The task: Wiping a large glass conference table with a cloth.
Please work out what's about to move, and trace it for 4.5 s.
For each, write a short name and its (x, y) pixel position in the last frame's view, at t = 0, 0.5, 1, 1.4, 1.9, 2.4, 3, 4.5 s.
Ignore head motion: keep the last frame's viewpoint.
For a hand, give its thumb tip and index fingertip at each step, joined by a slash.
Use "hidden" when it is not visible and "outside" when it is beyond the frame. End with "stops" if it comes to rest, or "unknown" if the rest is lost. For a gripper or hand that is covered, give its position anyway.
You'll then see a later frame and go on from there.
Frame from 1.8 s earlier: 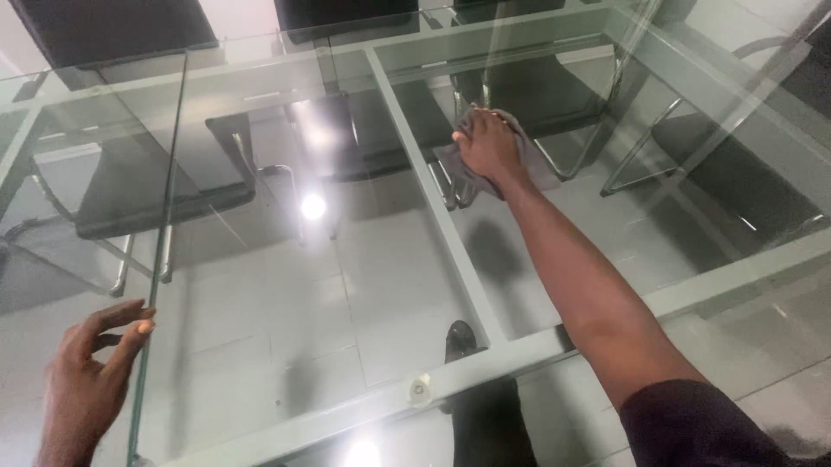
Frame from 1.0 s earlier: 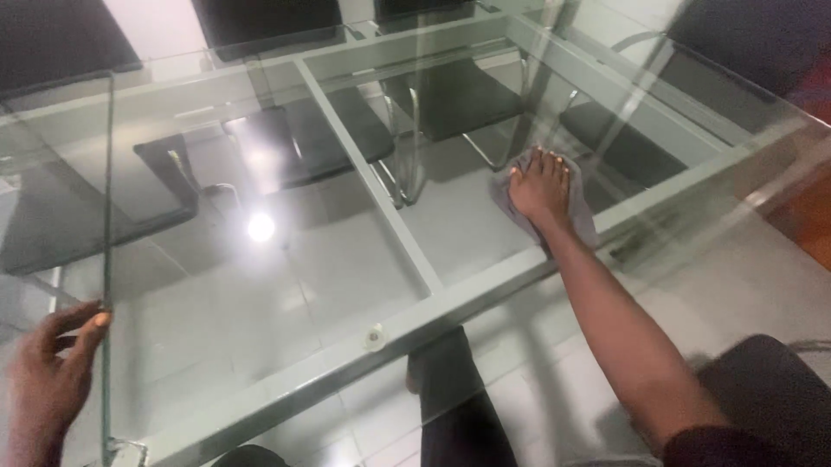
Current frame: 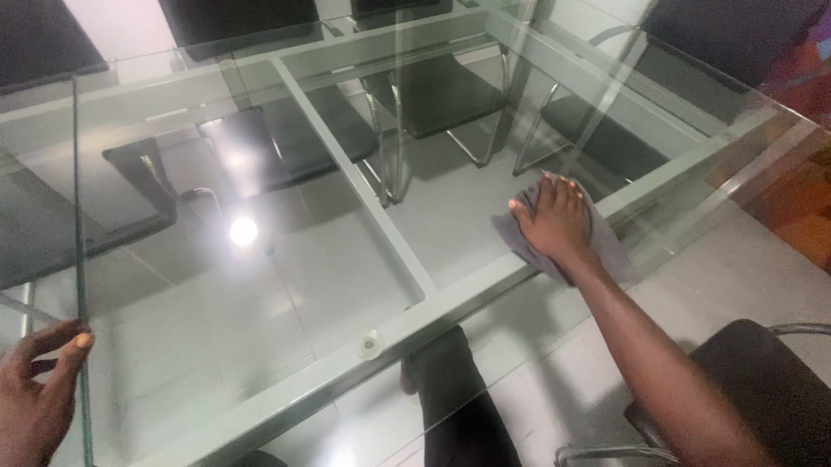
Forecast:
gray cleaning cloth: (561, 233) (437, 179) (441, 312) (571, 280) (601, 232) (473, 263) (264, 444) (326, 215)
left hand: (92, 339)/(65, 338) (91, 339)/(67, 337) (97, 323)/(77, 327) (96, 336)/(81, 332) (106, 338)/(86, 334) (107, 337)/(82, 333) (106, 323)/(92, 312) (90, 319)/(80, 311)
right hand: (514, 203)/(549, 173) (396, 169)/(413, 137) (380, 331)/(381, 267) (541, 262)/(571, 227) (561, 204)/(604, 181) (407, 267)/(425, 205) outside (249, 226)/(272, 168)

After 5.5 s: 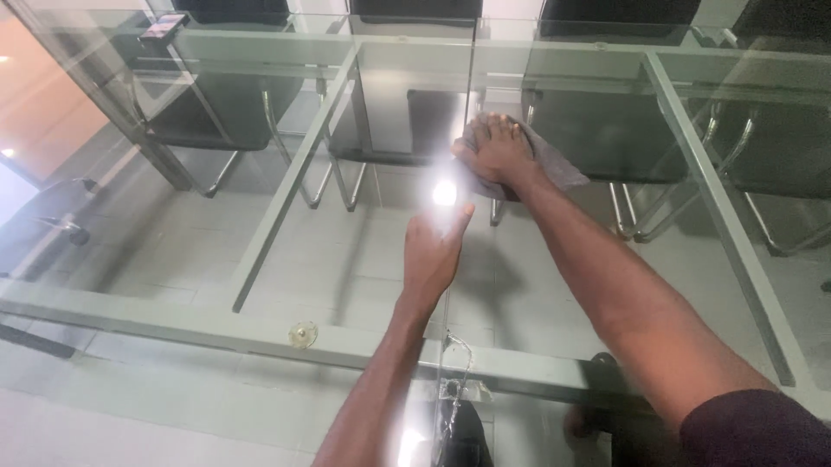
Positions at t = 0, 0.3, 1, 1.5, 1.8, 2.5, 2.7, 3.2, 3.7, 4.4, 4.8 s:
gray cleaning cloth: (515, 158) (499, 166) (481, 260) (489, 414) (491, 409) (464, 262) (475, 210) (547, 170) (704, 195) outside (763, 199)
left hand: (473, 207)/(460, 217) (461, 205)/(452, 221) (382, 171)/(409, 172) (376, 176)/(414, 176) (372, 175)/(414, 174) (456, 195)/(445, 193) (499, 227)/(472, 235) (501, 252)/(479, 235) (489, 247)/(477, 236) (488, 252)/(470, 238) (493, 252)/(471, 241)
right hand: (455, 148)/(477, 117) (438, 163)/(459, 130) (416, 272)/(432, 215) outside/(419, 352) outside/(422, 352) (428, 238)/(437, 181) (432, 191)/(445, 147) (524, 140)/(539, 111) (697, 161)/(728, 143) (830, 192)/outside (700, 157)/(728, 158)

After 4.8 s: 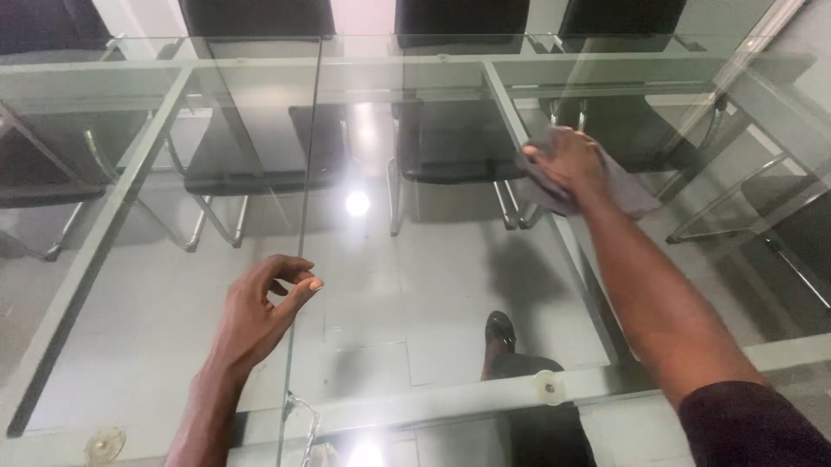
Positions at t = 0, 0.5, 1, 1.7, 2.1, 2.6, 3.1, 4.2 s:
gray cleaning cloth: (582, 178) (408, 189) (351, 319) (523, 411) (464, 258) (367, 350) (487, 380) (332, 449)
left hand: (319, 282)/(305, 272) (304, 271)/(305, 267) (222, 248)/(258, 259) (285, 246)/(273, 258) (292, 240)/(276, 247) (289, 240)/(284, 234) (291, 237)/(291, 230) (200, 223)/(263, 207)
right hand: (525, 149)/(552, 145) (347, 179)/(369, 145) (285, 344)/(283, 278) (461, 389)/(472, 311) (399, 236)/(426, 189) (295, 393)/(291, 300) (428, 362)/(432, 285) outside/(235, 396)

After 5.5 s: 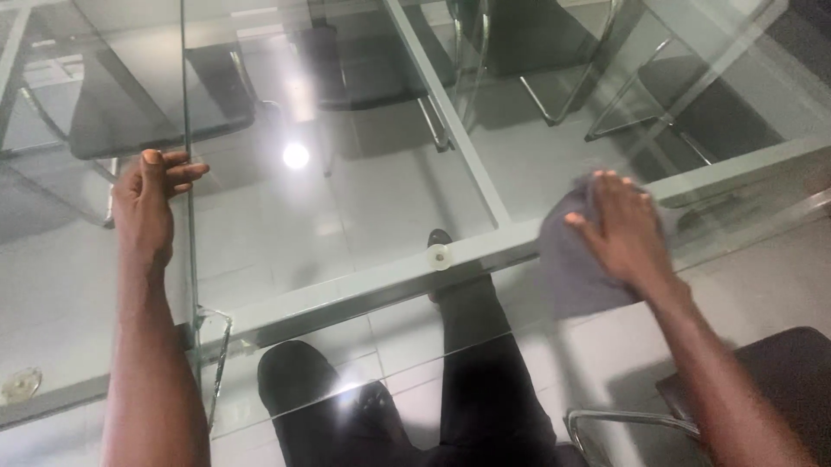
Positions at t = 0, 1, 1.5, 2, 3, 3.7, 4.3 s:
gray cleaning cloth: (604, 244) (416, 302) (430, 251) (602, 184) (402, 226) (371, 181) (586, 154)
left hand: (146, 156)/(182, 159) (173, 155)/(197, 164) (171, 163)/(199, 168) (184, 165)/(204, 166) (244, 192)/(222, 178) (253, 203)/(233, 185) (265, 205)/(241, 175)
right hand: (573, 220)/(603, 172) (346, 333)/(351, 241) (385, 236)/(375, 176) (587, 155)/(617, 149) (338, 246)/(343, 175) (326, 167)/(332, 114) (569, 117)/(605, 96)

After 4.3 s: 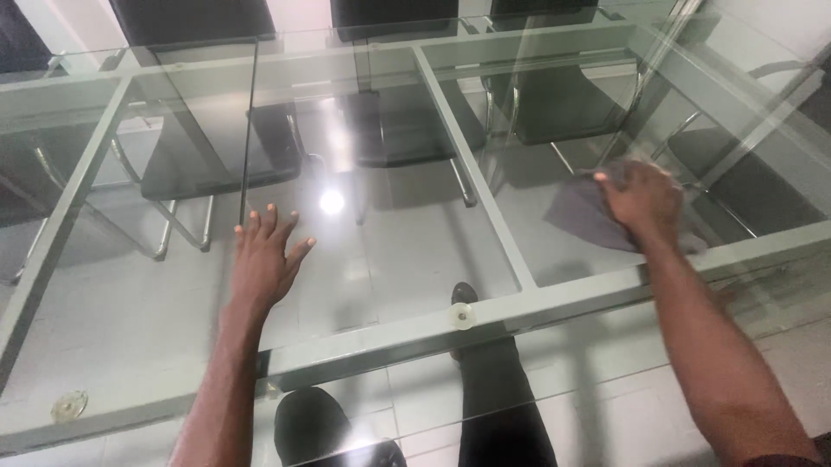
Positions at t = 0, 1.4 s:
gray cleaning cloth: (617, 211) (386, 223)
right hand: (599, 176)/(634, 159) (332, 242)/(327, 191)

